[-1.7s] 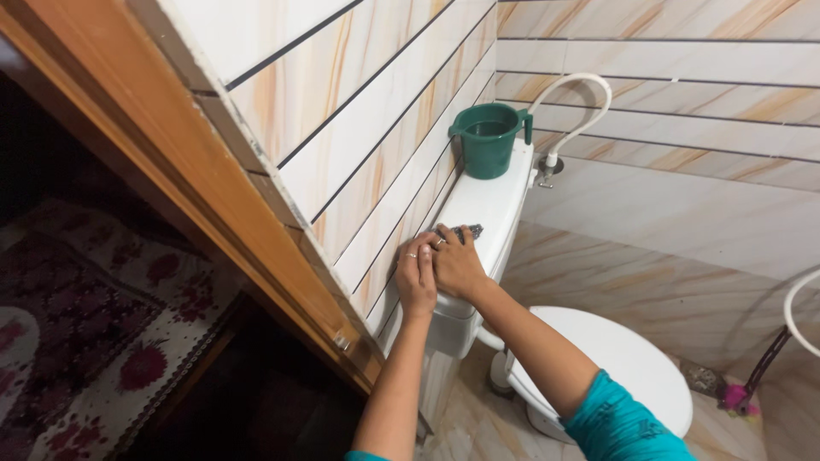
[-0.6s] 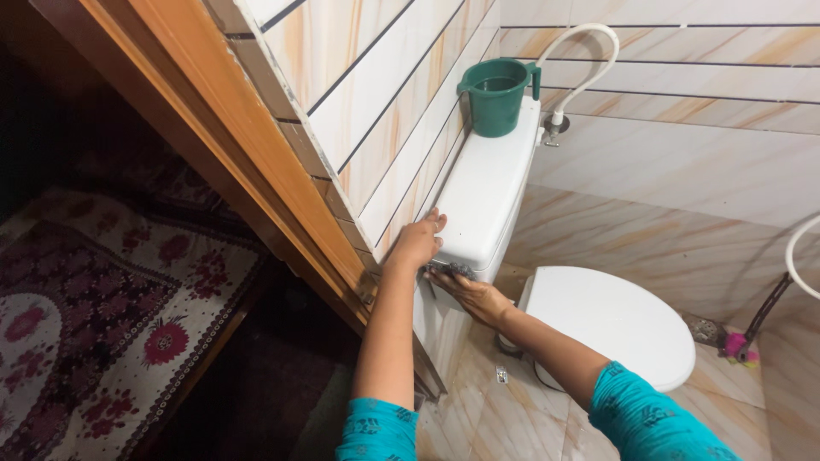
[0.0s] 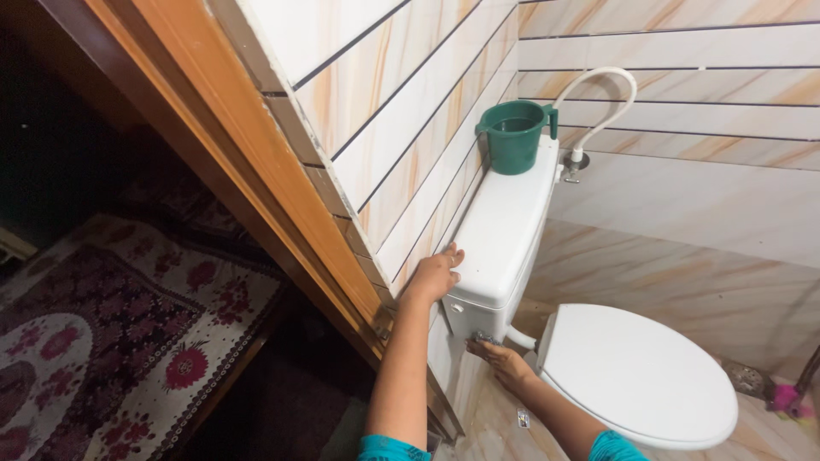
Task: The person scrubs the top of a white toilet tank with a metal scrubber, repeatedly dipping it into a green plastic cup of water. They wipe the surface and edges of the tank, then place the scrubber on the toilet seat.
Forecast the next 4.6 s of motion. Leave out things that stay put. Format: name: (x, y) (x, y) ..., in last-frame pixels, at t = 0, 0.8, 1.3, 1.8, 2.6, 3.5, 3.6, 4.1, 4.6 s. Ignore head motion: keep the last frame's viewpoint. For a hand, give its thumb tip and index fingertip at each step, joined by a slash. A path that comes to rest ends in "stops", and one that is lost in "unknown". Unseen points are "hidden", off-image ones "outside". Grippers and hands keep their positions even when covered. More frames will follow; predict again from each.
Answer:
grey metal scrubber: (480, 342) (505, 308) (510, 276) (504, 215) (500, 233) (482, 241) (484, 244) (483, 265) (502, 210)
left hand: (454, 277)/(461, 252) (467, 251)/(464, 236) (468, 244)/(465, 233) (460, 233)/(452, 225) (458, 235)/(450, 227) (455, 242)/(458, 230) (456, 242)/(458, 230) stops
right hand: (488, 360)/(461, 340) (513, 334)/(477, 334) (507, 307)/(480, 293) (496, 231)/(491, 210) (492, 254)/(475, 229) (493, 257)/(476, 233) (493, 264)/(477, 247) (499, 275)/(477, 258) (498, 231)/(491, 209)

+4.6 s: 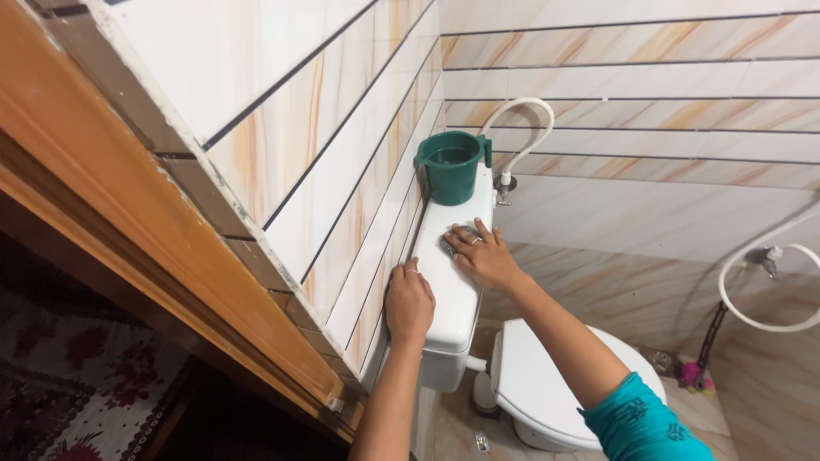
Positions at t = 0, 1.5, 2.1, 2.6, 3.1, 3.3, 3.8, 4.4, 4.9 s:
green plastic mug: (451, 166) (456, 165) (436, 239) (421, 246) (421, 246) (419, 237) (427, 236) (436, 229) (434, 229)
grey metal scrubber: (457, 239) (456, 231) (468, 208) (474, 212) (468, 223) (476, 200) (446, 204) (448, 201) (446, 175)
left hand: (418, 275)/(416, 264) (456, 178)/(456, 167) (443, 265)/(443, 256) (439, 232)/(427, 243) (482, 156)/(479, 161) (498, 195)/(474, 174) (476, 233)/(444, 196) (485, 229)/(453, 194) (486, 227)/(451, 194)
right hand: (456, 263)/(445, 239) (445, 243)/(445, 220) (464, 228)/(455, 202) (459, 234)/(459, 208) (455, 239)/(453, 210) (459, 234)/(453, 201) (453, 222)/(441, 204) (455, 213)/(439, 205) (451, 181)/(446, 170)

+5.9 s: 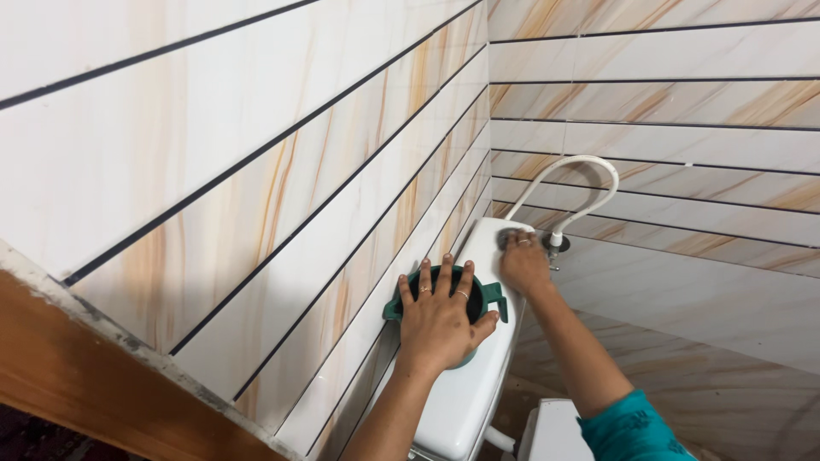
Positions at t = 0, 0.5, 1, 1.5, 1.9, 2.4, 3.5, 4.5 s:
green plastic mug: (442, 307) (446, 306) (449, 295) (458, 266) (463, 258) (459, 267) stops
grey metal scrubber: (510, 238) (473, 243) (480, 240) (522, 269) (501, 300) (444, 376) (425, 381) (461, 350)
left hand: (497, 316)/(467, 266) (500, 316)/(469, 264) (503, 310)/(474, 258) (507, 266)/(477, 225) (511, 256)/(480, 217) (452, 287)/(455, 259) (404, 342)/(413, 322) (439, 338)/(429, 339)
right hand: (506, 254)/(512, 234) (470, 257)/(467, 237) (479, 258)/(475, 238) (505, 280)/(503, 265) (498, 317)/(500, 291) (433, 399)/(430, 378) (419, 412)/(416, 379) (460, 378)/(457, 345)

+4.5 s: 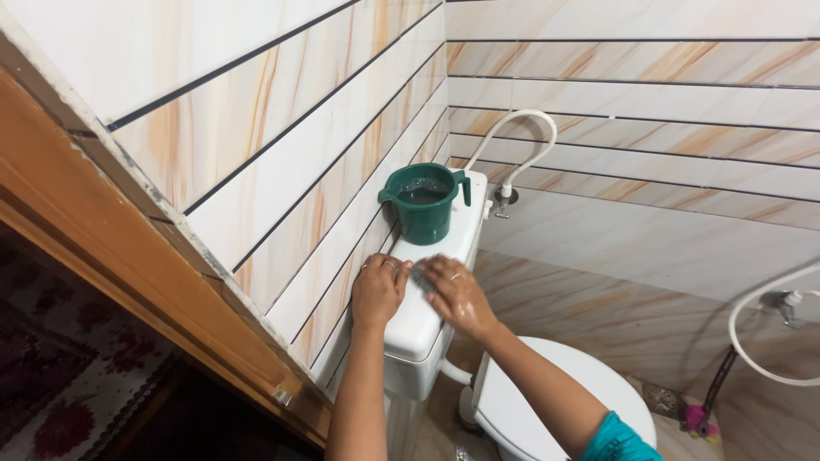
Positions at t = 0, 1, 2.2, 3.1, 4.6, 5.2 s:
grey metal scrubber: (428, 271) (473, 245) (489, 218) (483, 251) (461, 318) (453, 372)
left hand: (409, 264)/(400, 268) (426, 273)/(407, 248) (429, 276)/(406, 250) (427, 274)/(405, 247) (425, 294)/(409, 264) (426, 292)/(410, 263)
right hand: (428, 295)/(425, 267) (464, 257)/(480, 235) (488, 216)/(488, 211) (482, 251)/(487, 248) (476, 295)/(460, 294) (465, 344)/(438, 351)

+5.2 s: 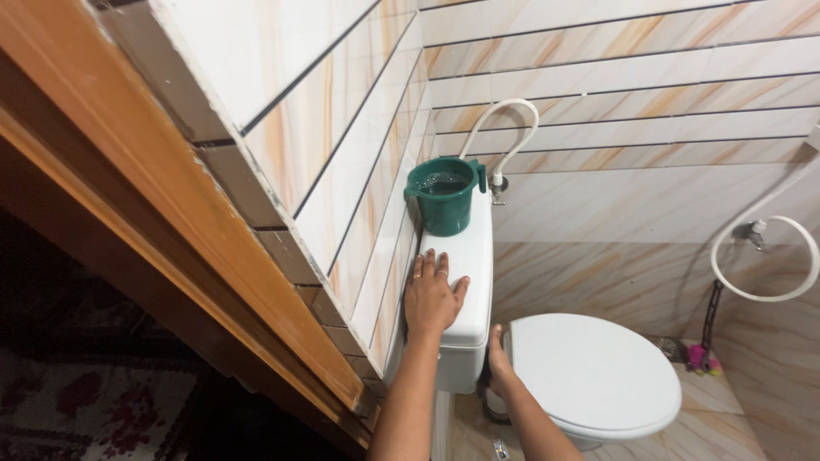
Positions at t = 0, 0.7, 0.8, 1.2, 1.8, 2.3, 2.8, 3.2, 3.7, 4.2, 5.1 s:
grey metal scrubber: (488, 359) (495, 318) (486, 299) (461, 273) (456, 272) (452, 282) (447, 268) (451, 265) (446, 266) (439, 270) (433, 297)
left hand: (465, 278)/(442, 256) (467, 278)/(443, 256) (462, 277)/(443, 256) (434, 262)/(430, 252) (434, 261)/(426, 249) (435, 261)/(426, 248) (435, 261)/(422, 245) (436, 262)/(428, 248) (427, 264)/(413, 243) (427, 268)/(412, 247) (406, 282)/(411, 254)
right hand: (496, 328)/(468, 343) (513, 276)/(482, 282) (500, 271)/(475, 274) (452, 294)/(446, 269) (446, 293)/(437, 275) (454, 270)/(462, 252) (444, 267)/(437, 251) (447, 264)/(448, 248) (436, 283)/(432, 263) (442, 291)/(429, 275) (443, 319)/(437, 309)

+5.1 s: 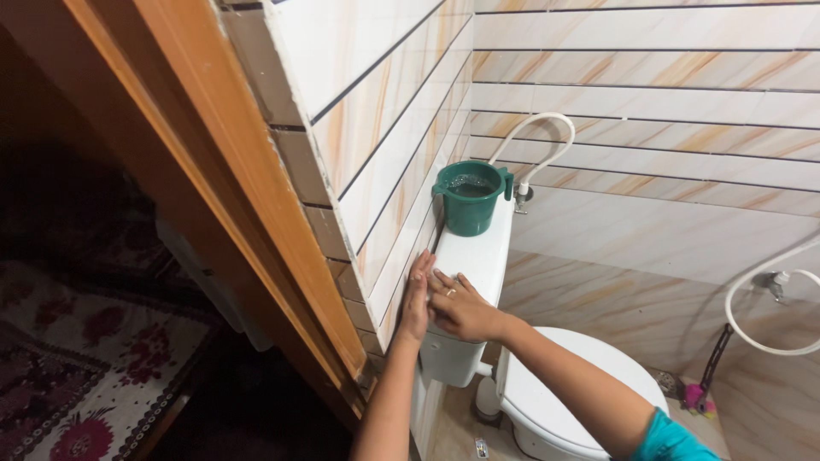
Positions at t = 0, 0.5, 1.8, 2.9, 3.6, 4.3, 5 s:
grey metal scrubber: (438, 295) (435, 308) (483, 274) (464, 271) (459, 254) (482, 244) (472, 248)
left hand: (416, 274)/(424, 250) (409, 272)/(419, 251) (453, 286)/(429, 262) (462, 269)/(427, 239) (465, 267)/(434, 242) (460, 265)/(434, 247) (456, 263)/(436, 249)
right hand: (444, 316)/(440, 306) (443, 341)/(435, 327) (470, 284)/(473, 259) (447, 278)/(444, 278) (451, 263)/(449, 250) (482, 247)/(479, 241) (471, 255)/(466, 242)

